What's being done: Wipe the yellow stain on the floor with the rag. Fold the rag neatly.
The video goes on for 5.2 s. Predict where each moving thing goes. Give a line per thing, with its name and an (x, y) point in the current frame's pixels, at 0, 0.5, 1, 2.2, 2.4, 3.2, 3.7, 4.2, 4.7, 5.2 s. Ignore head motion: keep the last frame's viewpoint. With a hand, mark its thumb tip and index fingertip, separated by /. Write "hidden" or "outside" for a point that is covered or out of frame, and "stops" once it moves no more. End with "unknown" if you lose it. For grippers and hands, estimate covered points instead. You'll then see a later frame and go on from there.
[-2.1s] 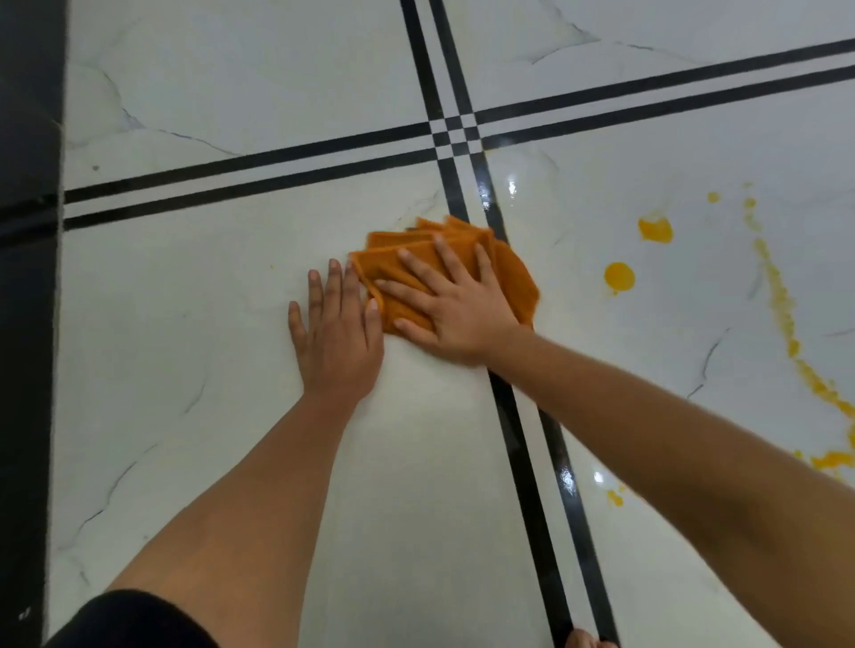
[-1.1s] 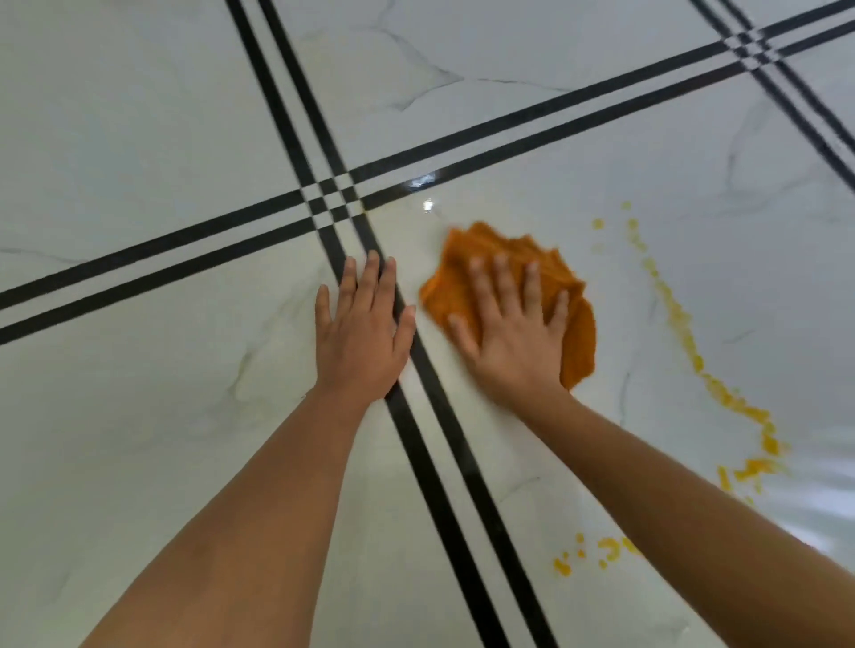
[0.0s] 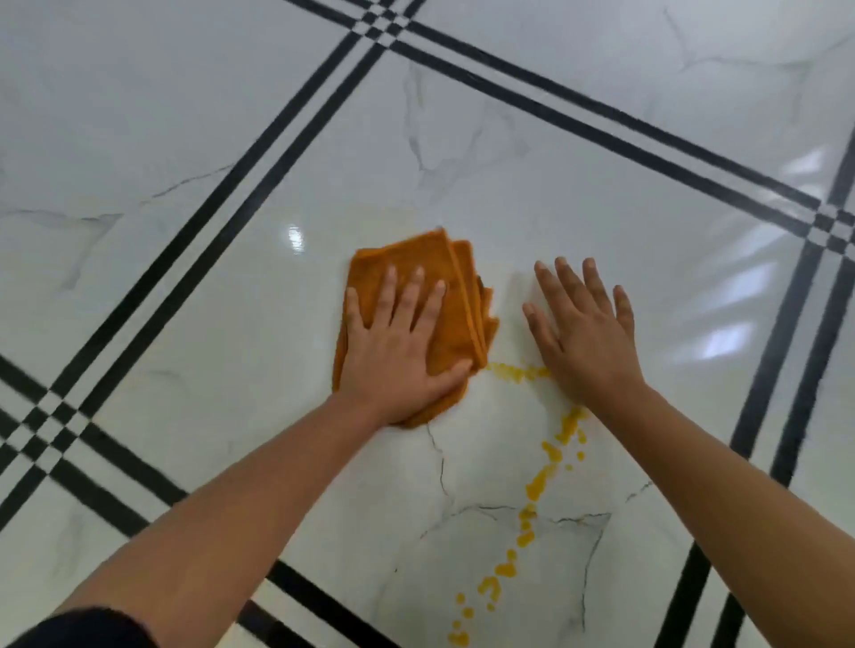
orange cloth rag: (413, 325) (477, 308) (574, 460) (423, 547) (388, 442) (315, 434) hidden hidden hidden hidden
left hand: (465, 353)/(433, 273) (537, 343)/(500, 265) (623, 526)/(626, 425) (501, 580)/(424, 481) (460, 468)/(382, 389) (305, 418)/(315, 425) unknown
right hand: (528, 301)/(539, 257) (642, 425)/(656, 370) (697, 492)/(709, 430) (546, 525)/(558, 445) (528, 523)/(539, 442) (416, 418)/(429, 386) unknown

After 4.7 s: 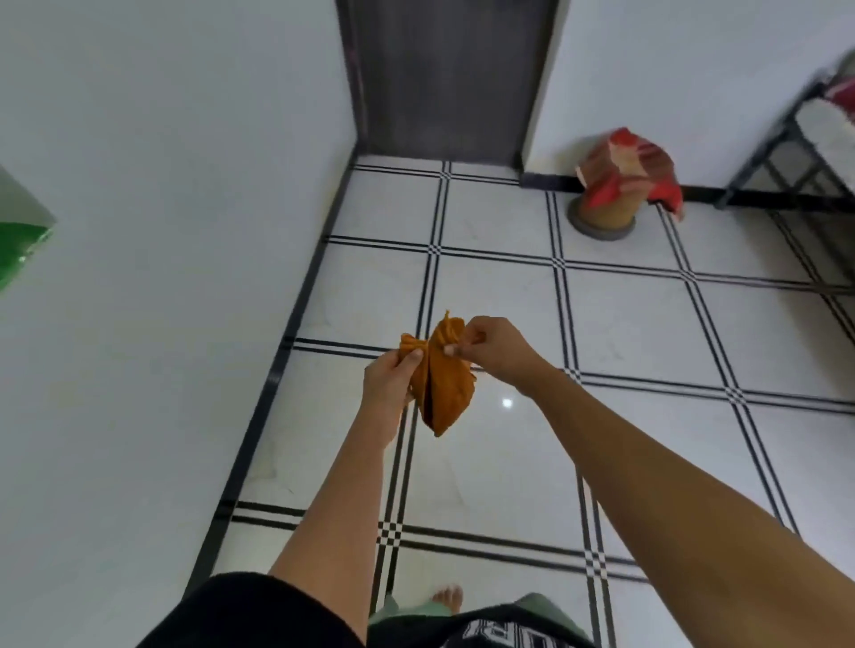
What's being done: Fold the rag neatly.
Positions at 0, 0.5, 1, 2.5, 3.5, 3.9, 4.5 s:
orange cloth rag: (441, 373) (411, 313) (470, 388) (481, 444) (517, 451) (495, 443) (471, 472)
left hand: (421, 351)/(422, 351) (388, 309)/(375, 312) (421, 348)/(399, 353) (328, 501)/(327, 529) (434, 400)/(413, 387) (432, 413)/(416, 382) (345, 515)/(308, 477)
right hand: (443, 352)/(458, 351) (395, 279)/(389, 276) (407, 335)/(397, 337) (449, 377)/(439, 373) (448, 390)/(428, 385) (450, 378)/(410, 380) (421, 346)/(400, 347)

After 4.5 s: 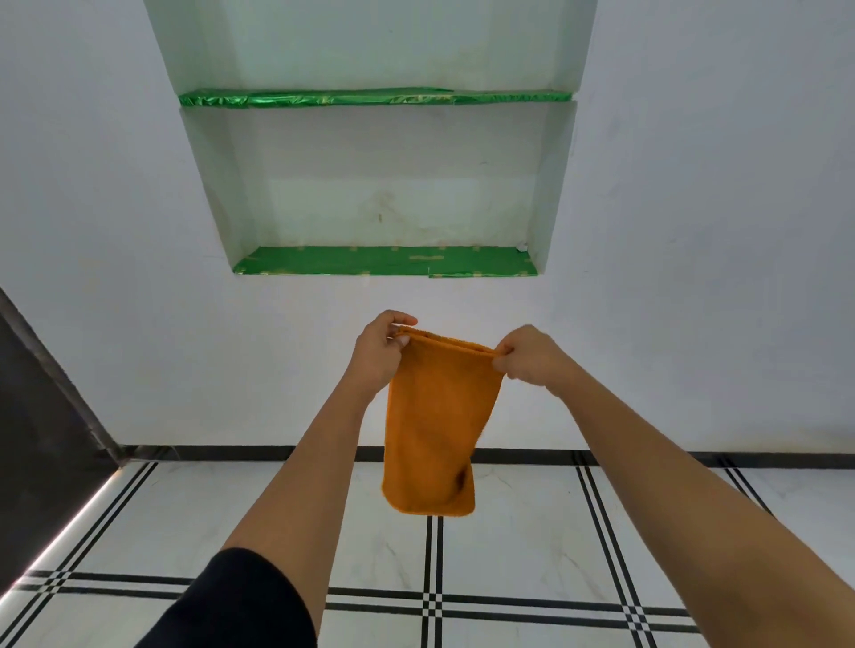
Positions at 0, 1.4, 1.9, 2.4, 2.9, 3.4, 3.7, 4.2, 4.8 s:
orange cloth rag: (438, 422) (437, 397) (430, 378) (432, 371) (417, 363) (430, 359) (424, 367) (416, 365) (406, 363)
left hand: (403, 331)/(414, 318) (408, 356)/(413, 362) (396, 351)/(380, 310) (387, 351)/(385, 320) (390, 318)/(388, 319) (410, 296)/(412, 295) (395, 326)/(380, 324) (391, 371)/(384, 354) (404, 340)/(399, 327)
right hand: (492, 361)/(494, 361) (439, 357)/(439, 331) (460, 354)/(464, 327) (462, 334)/(471, 305) (461, 323)/(467, 321) (449, 366)/(454, 353) (451, 351)/(452, 333) (443, 339)/(447, 316) (424, 377)/(427, 340)

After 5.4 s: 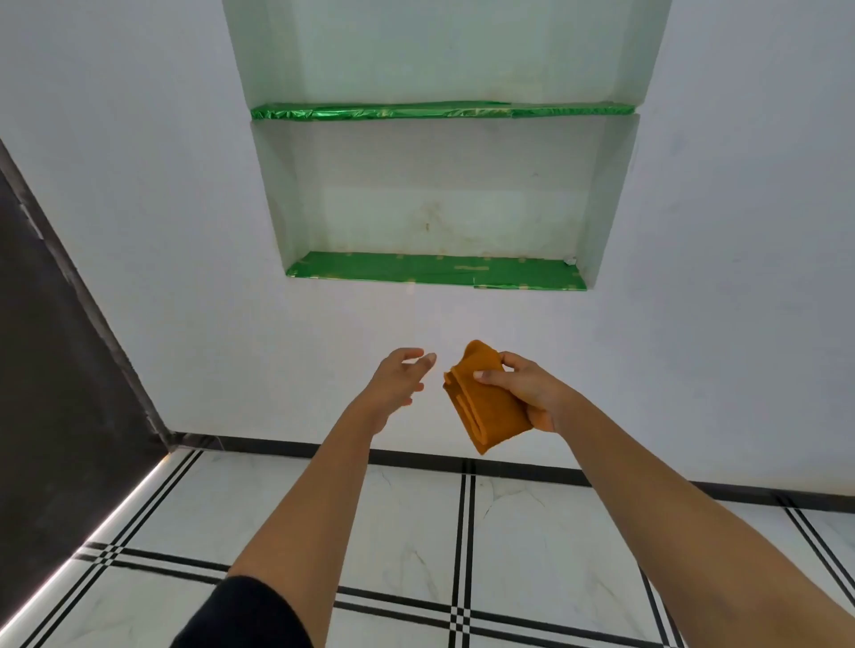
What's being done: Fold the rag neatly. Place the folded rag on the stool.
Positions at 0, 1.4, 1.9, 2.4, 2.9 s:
left hand: (436, 352)/(423, 349) outside unknown

